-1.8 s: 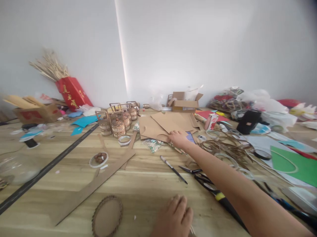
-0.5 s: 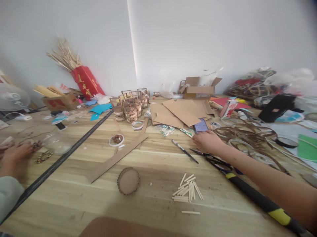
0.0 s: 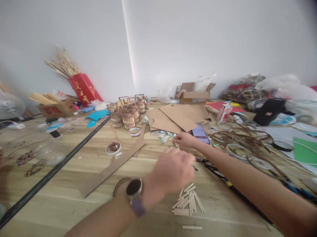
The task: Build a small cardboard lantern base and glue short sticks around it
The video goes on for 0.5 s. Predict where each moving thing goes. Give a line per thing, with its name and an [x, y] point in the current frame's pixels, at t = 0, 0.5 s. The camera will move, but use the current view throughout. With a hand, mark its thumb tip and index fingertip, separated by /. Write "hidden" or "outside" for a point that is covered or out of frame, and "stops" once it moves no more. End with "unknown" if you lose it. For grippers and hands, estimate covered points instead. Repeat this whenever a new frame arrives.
left hand: [189, 169]/[189, 166] [167, 144]/[165, 139]
right hand: [175, 142]/[175, 139] [164, 139]/[163, 135]

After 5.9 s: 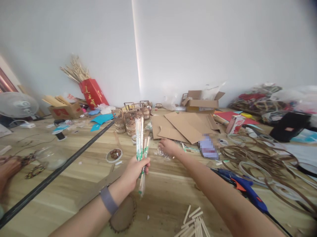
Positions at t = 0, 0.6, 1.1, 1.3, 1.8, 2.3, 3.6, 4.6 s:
bundle of wrapped chopsticks: [142, 153] [147, 159] [151, 159] [159, 164] [164, 171] [135, 172] [145, 183] [145, 183]
clear plastic bag: [163, 154] [168, 169] [170, 166] [152, 168] [152, 168] [152, 168] [199, 166] outside
left hand: [151, 159]/[148, 161] [155, 165]/[153, 167] [159, 163]/[153, 163] [170, 168]/[159, 174] [178, 169]/[171, 171] [147, 175]/[139, 177] [198, 185]/[190, 164] outside
right hand: [159, 147]/[160, 143] [176, 157]/[177, 155] [183, 154]/[185, 151] [181, 156]/[183, 153] [167, 168]/[168, 166] [178, 150]/[180, 145] [197, 153]/[184, 156] outside

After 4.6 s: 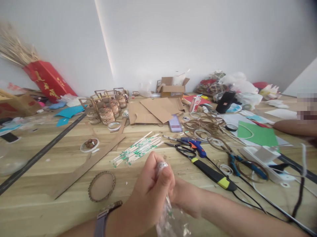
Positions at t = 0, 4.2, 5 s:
left hand: [167, 165]/[167, 179] [143, 130]/[142, 126] [149, 122]/[146, 119]
right hand: [151, 203]/[153, 196] [150, 123]/[150, 119] [151, 119]/[150, 115]

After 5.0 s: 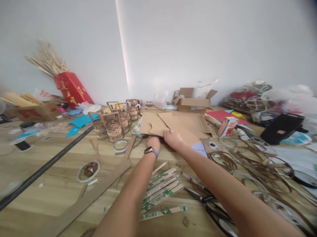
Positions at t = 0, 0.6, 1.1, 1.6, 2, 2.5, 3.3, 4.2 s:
bundle of wrapped chopsticks: [159, 191] [159, 191] [159, 191] [159, 191] [153, 196] [152, 192] [148, 200] [148, 200]
brown cardboard sheets: [169, 126] [171, 126] [172, 127] [170, 131] [169, 135] stops
pile of short wooden sticks: outside outside outside outside outside outside [156, 225] outside
left hand: [161, 143]/[158, 138] [152, 145]/[151, 141] [155, 142]/[154, 137] [138, 169]/[138, 166] [141, 207]/[146, 183] [137, 189]/[144, 173] outside/[120, 222] outside
right hand: [164, 140]/[164, 135] [166, 141]/[166, 135] [166, 143]/[166, 138] [165, 147]/[164, 141] [164, 196]/[154, 169] [165, 190]/[162, 179] [160, 231]/[157, 214] unknown

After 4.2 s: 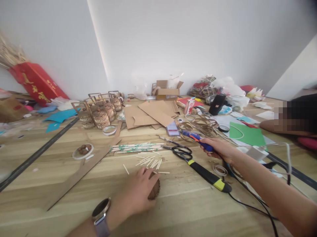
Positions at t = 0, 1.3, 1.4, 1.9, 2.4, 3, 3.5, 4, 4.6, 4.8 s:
round cardboard base: [153, 188] [134, 178] [134, 176] [121, 175] hidden hidden hidden [121, 169] stops
round cardboard base: hidden hidden hidden [133, 176] [140, 176] [147, 175] [136, 164] [151, 183] [152, 190] [152, 191]
blue hot glue gun: hidden [169, 157] [167, 158] [168, 162] [174, 163] [177, 171] [173, 164] [183, 177] [176, 189] [175, 188]
left hand: [152, 203]/[160, 178] [134, 190]/[139, 165] [133, 188]/[138, 163] [126, 184]/[127, 161] [144, 190]/[145, 163] [153, 180]/[148, 156] [141, 169]/[139, 150] [163, 196]/[156, 167] [164, 191]/[164, 195] [164, 194]/[164, 195]

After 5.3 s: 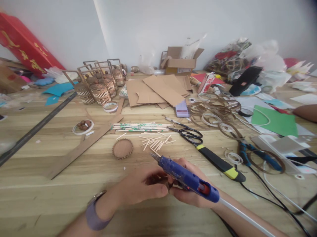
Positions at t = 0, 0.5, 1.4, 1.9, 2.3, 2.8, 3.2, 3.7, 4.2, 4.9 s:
round cardboard base: [159, 180] [159, 182] [158, 173] [159, 176] [158, 175] [144, 161] stops
blue hot glue gun: [187, 178] [184, 174] [184, 155] [184, 156] [186, 155] [191, 160] [188, 159] [186, 161] stops
left hand: [171, 190]/[173, 186] [168, 195]/[173, 186] [170, 183]/[166, 159] [172, 183]/[172, 168] [168, 178]/[169, 168] [149, 160]/[152, 149] [151, 161]/[153, 150] [152, 162]/[155, 151] [152, 163]/[154, 146] [152, 163]/[155, 150]
right hand: [171, 191]/[173, 181] [169, 191]/[173, 181] [167, 165]/[167, 161] [169, 162]/[169, 161] [172, 160]/[171, 161] [179, 163]/[182, 170] [176, 163]/[183, 171] [174, 164]/[173, 164] [174, 166]/[172, 167] [174, 165]/[174, 167]

